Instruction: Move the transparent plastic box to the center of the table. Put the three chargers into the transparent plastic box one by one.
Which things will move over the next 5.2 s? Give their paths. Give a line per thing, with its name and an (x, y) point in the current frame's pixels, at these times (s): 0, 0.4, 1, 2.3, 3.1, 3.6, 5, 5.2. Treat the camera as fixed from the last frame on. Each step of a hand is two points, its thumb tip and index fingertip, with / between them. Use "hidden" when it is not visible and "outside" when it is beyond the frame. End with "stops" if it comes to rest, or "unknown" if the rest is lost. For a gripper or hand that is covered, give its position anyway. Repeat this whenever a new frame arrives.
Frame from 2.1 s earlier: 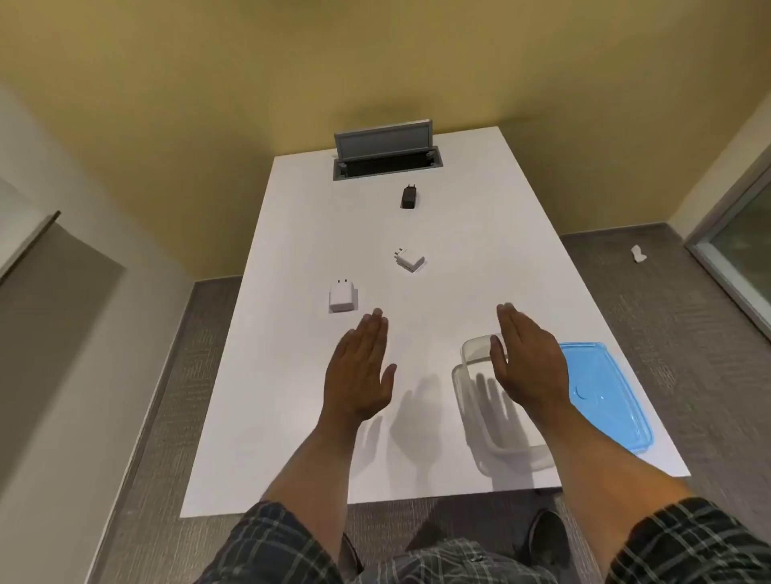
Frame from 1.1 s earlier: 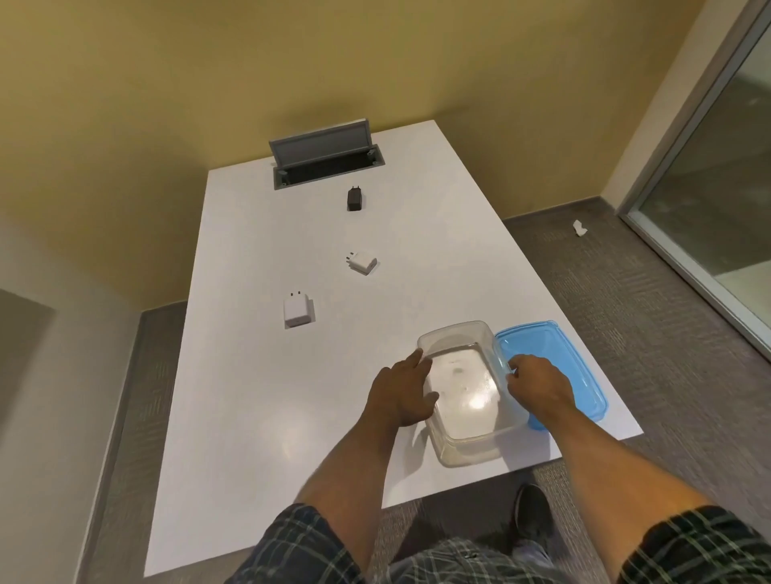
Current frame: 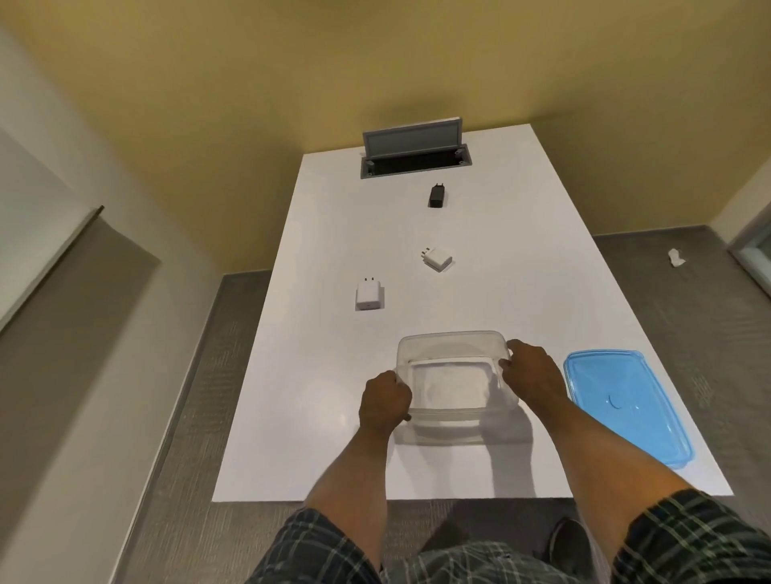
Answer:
transparent plastic box: (455, 378) (456, 387) (456, 395) (452, 402) stops
large white charger: (369, 294) (369, 294) (369, 294) (369, 294) (364, 291) (360, 287) (428, 392) (425, 398)
left hand: (396, 386)/(400, 398) (400, 393)/(393, 410) (402, 396)/(394, 413) (361, 365)/(342, 340) (360, 365)/(345, 343) (360, 367)/(345, 343) (379, 393)/(360, 364) (379, 392)/(360, 364)
right hand: (507, 362)/(510, 355) (508, 372)/(511, 361) (505, 382)/(509, 363) (374, 308)/(391, 300) (356, 295)/(376, 294) (354, 297)/(365, 298) (425, 401)/(441, 398) (423, 407)/(439, 402)

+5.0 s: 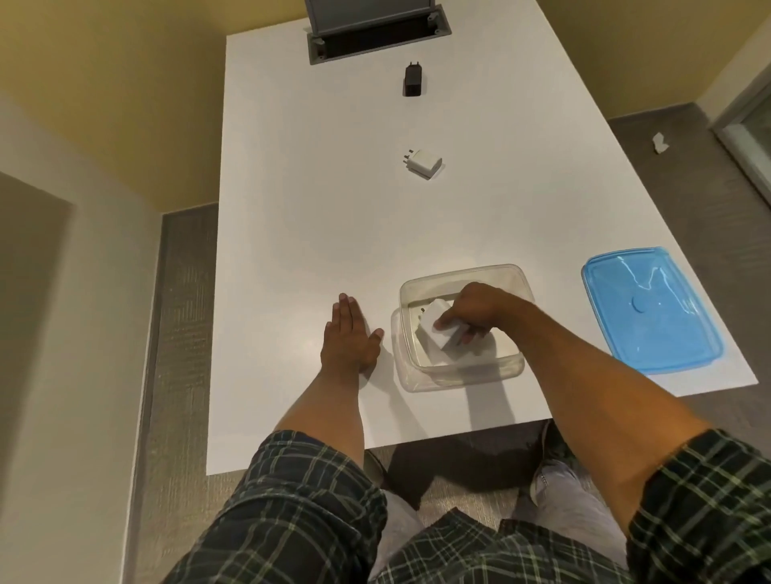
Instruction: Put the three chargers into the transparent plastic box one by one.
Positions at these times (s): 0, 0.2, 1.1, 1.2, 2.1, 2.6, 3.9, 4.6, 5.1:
large white charger: (437, 324) (434, 331) (433, 338) (429, 337) (433, 343) stops
small white charger: (424, 163) (424, 163) (424, 163) (424, 163) (424, 163) (424, 163) (424, 166) (450, 256) (465, 319)
left hand: (378, 330)/(349, 301) (378, 329)/(349, 301) (377, 330)/(349, 303) (376, 329)/(349, 301) (388, 269)/(368, 242) (384, 247)/(369, 227) (382, 246)/(369, 226) (374, 280)/(360, 257) (393, 279)/(365, 264)
right hand: (435, 334)/(453, 329) (433, 341)/(451, 333) (466, 348)/(457, 341) (465, 347)/(454, 335) (448, 207)/(442, 212) (446, 173)/(450, 163) (424, 178)/(435, 176) (451, 271)/(462, 263) (474, 334)/(478, 321)

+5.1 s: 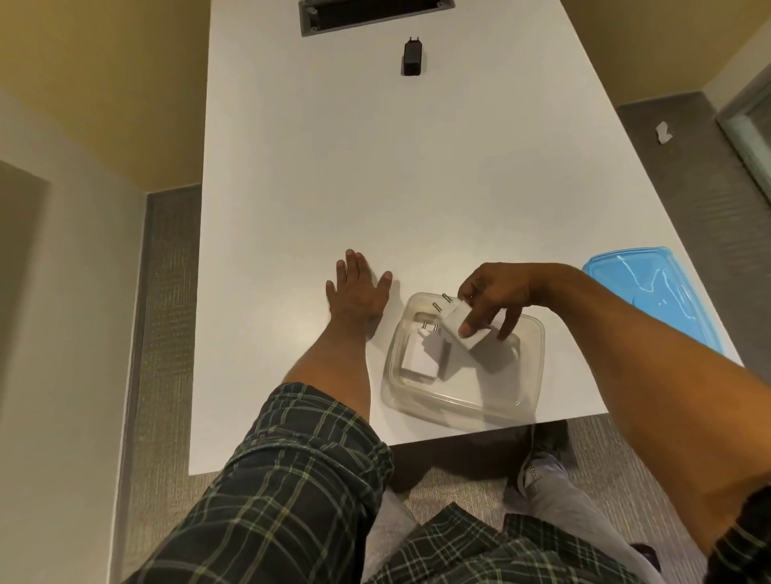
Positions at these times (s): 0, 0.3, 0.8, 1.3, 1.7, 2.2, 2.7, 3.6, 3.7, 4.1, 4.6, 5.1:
small white charger: (461, 321) (446, 317) (450, 297) (466, 332) (465, 336) (461, 331) stops
left hand: (386, 275)/(357, 257) (398, 278)/(361, 261) (375, 292)/(358, 262) (375, 293)/(358, 261) (376, 292)/(358, 261) (375, 292)/(358, 261) (375, 292)/(357, 261) (374, 292)/(358, 260) (374, 291)/(358, 260) (370, 278)/(356, 248) (378, 232)/(363, 209) (380, 200)/(359, 174)
right hand: (470, 338)/(475, 324) (453, 334)/(465, 318) (455, 313)/(474, 302) (469, 337)/(489, 335) (464, 339)/(485, 344) (456, 330)/(472, 319) (461, 330)/(476, 329) (465, 271)/(456, 262) (470, 267)/(461, 265) (464, 244)/(468, 248) (429, 201)/(441, 185) (415, 154)/(425, 133)

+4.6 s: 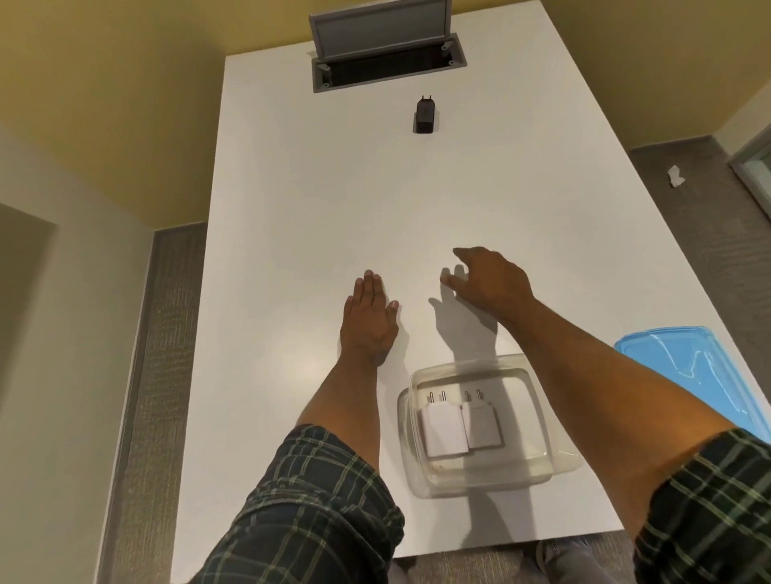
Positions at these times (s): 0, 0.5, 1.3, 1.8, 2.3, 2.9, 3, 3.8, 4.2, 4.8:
black charger: (425, 116) (425, 116) (425, 116) (425, 116) (430, 120) (472, 161) (482, 170) (480, 244) (495, 335) (510, 400)
left hand: (389, 302)/(373, 275) (390, 264)/(369, 236) (391, 216)/(376, 193) (391, 209)/(376, 186) (391, 209)/(376, 186) (392, 209)/(377, 190) (392, 211)/(377, 191) (385, 335)/(372, 308) (396, 402)/(380, 367) (394, 417)/(381, 375)
right hand: (445, 275)/(457, 254) (429, 220)/(439, 196) (425, 176)/(419, 131) (416, 175)/(410, 105) (417, 174)/(428, 133) (467, 151)/(470, 162) (478, 161)/(478, 169) (476, 258)/(486, 258) (505, 367)/(523, 337) (513, 425)/(529, 401)

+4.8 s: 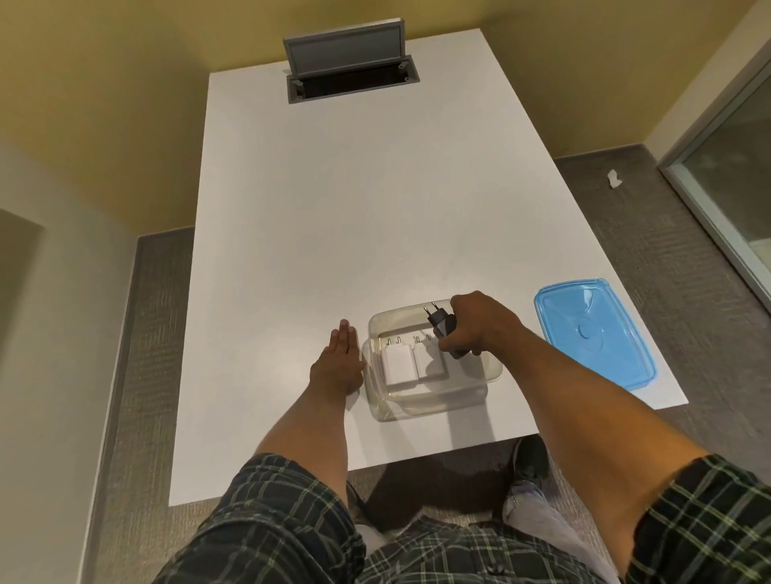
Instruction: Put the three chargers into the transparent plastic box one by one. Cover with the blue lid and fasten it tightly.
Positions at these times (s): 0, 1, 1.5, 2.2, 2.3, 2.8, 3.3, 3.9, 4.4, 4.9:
blue plastic lid: (593, 332) (593, 332) (593, 332) (593, 332) (593, 332) (593, 332) (573, 316) (471, 200) (444, 242) (434, 324)
black charger: (446, 330) (454, 359) stops
left hand: (359, 361)/(348, 329) (359, 363)/(349, 330) (347, 327)/(347, 336) (502, 313)/(505, 298) (525, 323)/(526, 307) (546, 352)/(553, 328) (540, 336)/(551, 313) (438, 244)/(439, 265) (398, 276)/(400, 265) (377, 321)/(378, 322)
right hand: (447, 347)/(460, 330) (451, 372)/(458, 350) (452, 334)/(454, 330) (546, 307)/(556, 320) (544, 324)/(565, 334) (557, 350)/(569, 358) (560, 336)/(564, 337) (513, 235)/(511, 241) (468, 291)/(461, 282) (477, 318)/(496, 318)

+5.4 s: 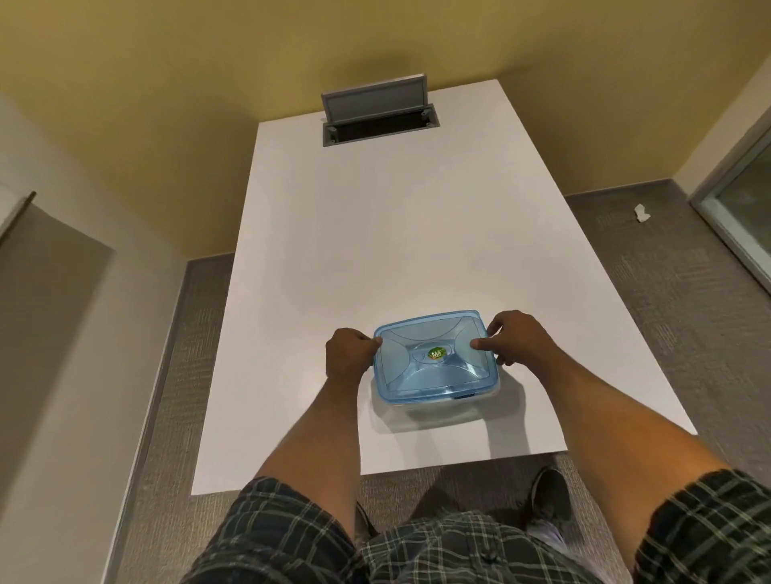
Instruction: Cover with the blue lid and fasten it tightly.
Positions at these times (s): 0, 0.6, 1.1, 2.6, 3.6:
left hand: (378, 340)/(373, 355) (399, 370)/(379, 365) (395, 399)/(383, 375) (391, 408)/(378, 322) (400, 395)/(376, 322)
right hand: (473, 349)/(493, 344) (480, 361)/(494, 341) (483, 361)/(474, 313) (479, 400)/(473, 308) (474, 393)/(484, 303)

